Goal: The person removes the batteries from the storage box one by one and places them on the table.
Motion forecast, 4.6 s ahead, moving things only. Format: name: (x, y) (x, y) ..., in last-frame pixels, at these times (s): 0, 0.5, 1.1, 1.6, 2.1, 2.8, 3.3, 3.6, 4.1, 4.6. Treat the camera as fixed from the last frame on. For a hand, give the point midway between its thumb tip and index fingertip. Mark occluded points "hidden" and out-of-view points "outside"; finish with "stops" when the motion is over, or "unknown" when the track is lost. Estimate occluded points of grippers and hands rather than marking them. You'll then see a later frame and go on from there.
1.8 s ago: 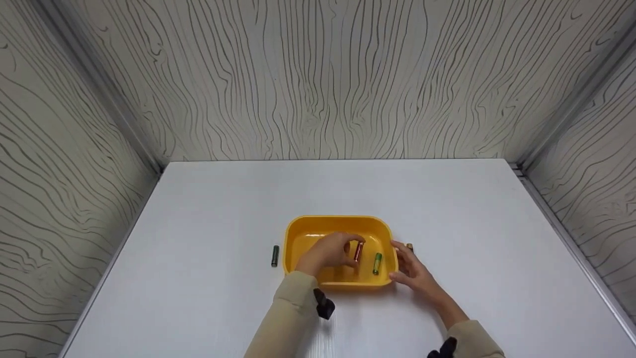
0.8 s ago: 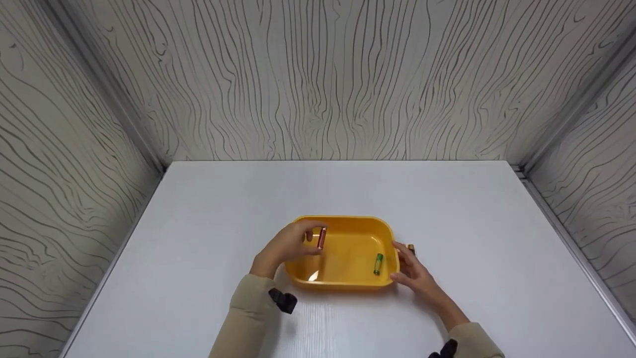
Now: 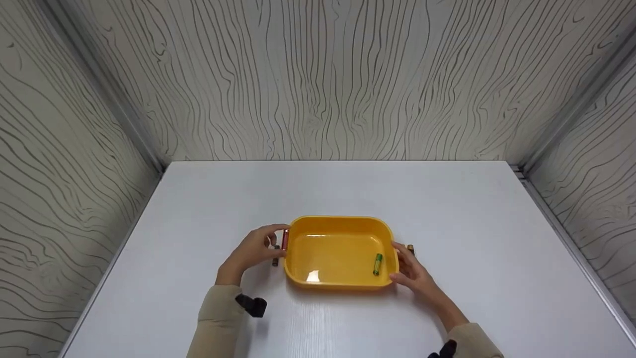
red battery: (285, 240) (270, 248) (269, 253) stops
left hand: (298, 248) (282, 256) (281, 263) (280, 264) (280, 263) (279, 263) (279, 258) (288, 247) (324, 245) (354, 251)

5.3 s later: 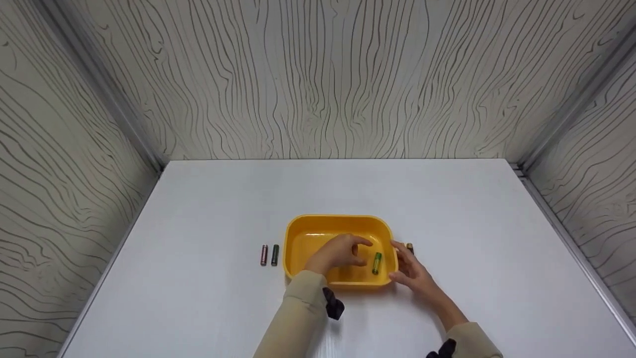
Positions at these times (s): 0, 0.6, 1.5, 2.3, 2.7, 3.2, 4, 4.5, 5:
green and yellow battery: (377, 264) (377, 264) (377, 263) (377, 252) (373, 246) (362, 239) (331, 236) (314, 234) (294, 235)
left hand: (376, 264) (384, 270) (387, 275) (386, 263) (381, 256) (371, 250) (341, 246) (323, 245) (304, 246)

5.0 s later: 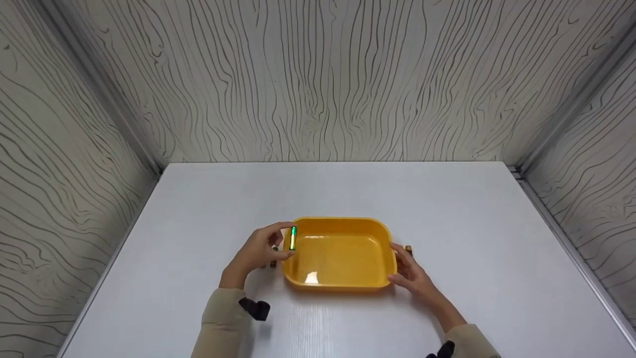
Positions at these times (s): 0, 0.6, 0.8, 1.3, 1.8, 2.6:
green and yellow battery: (293, 238) (272, 247) (264, 251) (257, 254) stops
left hand: (303, 249) (282, 258) (274, 261) (268, 264) stops

